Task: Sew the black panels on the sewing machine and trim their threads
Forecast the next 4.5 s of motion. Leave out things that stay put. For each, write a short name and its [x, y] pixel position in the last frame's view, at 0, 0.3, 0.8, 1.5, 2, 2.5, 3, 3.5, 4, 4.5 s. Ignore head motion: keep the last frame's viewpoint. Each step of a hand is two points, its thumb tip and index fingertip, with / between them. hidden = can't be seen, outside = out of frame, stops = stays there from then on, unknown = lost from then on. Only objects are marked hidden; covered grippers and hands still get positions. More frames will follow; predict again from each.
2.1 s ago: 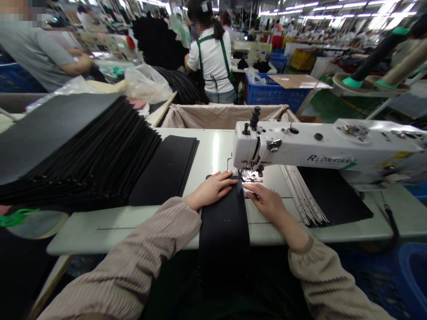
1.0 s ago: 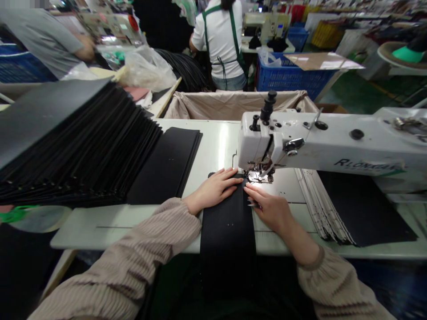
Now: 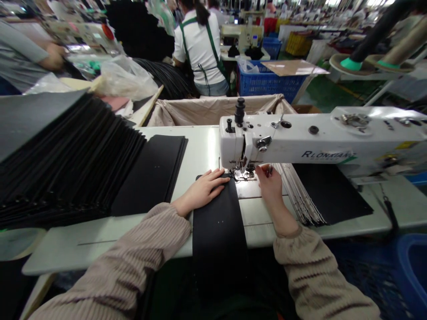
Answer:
black panel with beige backing: [219, 229] [219, 230] [218, 230] [217, 231] [217, 232] [219, 229] [218, 220] [217, 215] [217, 214] [221, 211]
small thread snips: [270, 172] [268, 170] [269, 170] [261, 181] [261, 180] [242, 205] [241, 206] [242, 204] [245, 203] [246, 205]
right hand: [255, 166]/[259, 173] [257, 165]/[260, 171] [257, 166]/[260, 172] [247, 178]/[249, 184] [252, 176]/[245, 186] [239, 203]/[230, 192] [241, 203]/[231, 191] [242, 203]/[232, 190] stops

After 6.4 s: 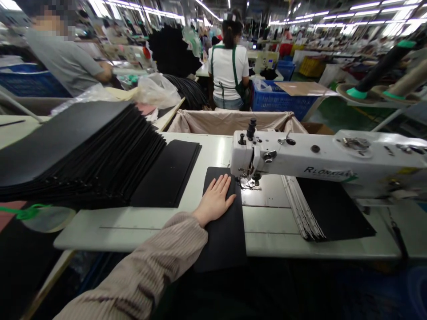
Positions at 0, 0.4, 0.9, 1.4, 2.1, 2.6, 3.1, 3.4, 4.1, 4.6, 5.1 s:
black panel with beige backing: [223, 218] [218, 233] [215, 235] [212, 238] [213, 233] [220, 233] [220, 233] [220, 234] [220, 233] [220, 231] [210, 234]
small thread snips: hidden hidden hidden hidden [263, 197] [264, 196] [264, 200] [254, 200] [234, 201] [236, 200] [268, 197]
left hand: [235, 195]/[232, 178] [228, 207]/[223, 188] unknown

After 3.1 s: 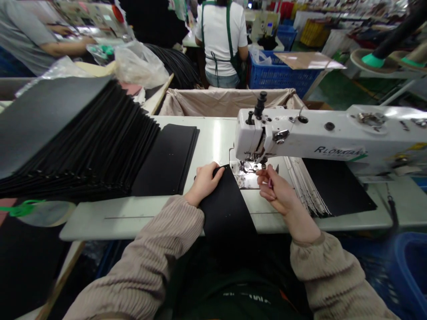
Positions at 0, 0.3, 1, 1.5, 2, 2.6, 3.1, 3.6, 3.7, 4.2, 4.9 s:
black panel with beige backing: [226, 216] [226, 217] [226, 216] [226, 214] [217, 218] [174, 279] [224, 290] [231, 297] [233, 295] [234, 314] [242, 316]
small thread snips: [270, 182] [259, 183] [238, 185] [240, 184] [273, 179] [279, 184] [269, 215] [334, 230] [324, 235] [279, 256] [282, 257]
left hand: [223, 169]/[221, 173] [223, 169]/[221, 173] [223, 169]/[221, 173] [220, 167]/[218, 176] [215, 162]/[213, 175] [192, 169]/[205, 191] [251, 214]/[258, 215] [254, 250]/[258, 244] [255, 252]/[258, 249] [267, 266]/[264, 269] [275, 268]/[271, 276]
right hand: [266, 168]/[256, 179] [244, 185]/[249, 193] [239, 184]/[245, 187] [239, 183]/[243, 184] [262, 177]/[255, 184] [266, 179]/[258, 184] [256, 222]/[257, 222] [322, 229]/[308, 220] [330, 257]/[316, 245] [281, 269]/[280, 260] [283, 270]/[282, 261]

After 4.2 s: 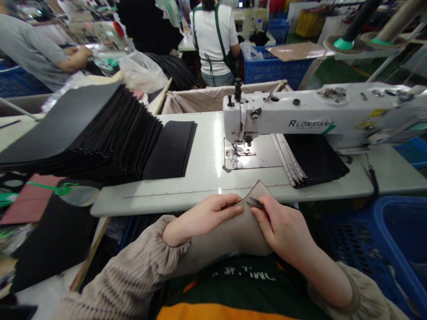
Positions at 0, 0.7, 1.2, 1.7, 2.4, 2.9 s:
black panel with beige backing: [220, 239] [226, 240] [230, 241] [255, 240] [252, 241] [251, 243]
small thread snips: [256, 204] [260, 206] [261, 205] [278, 201] [271, 205] [272, 207]
left hand: [244, 208]/[245, 215] [251, 209]/[251, 219] [252, 210]/[251, 219] [250, 216]/[246, 216] [257, 210]/[258, 209] [258, 208]/[261, 206]
right hand: [256, 211]/[259, 209] [259, 214]/[261, 210] [263, 209]/[264, 214] [266, 203]/[267, 211] [270, 213]/[272, 213] [271, 213]/[273, 216]

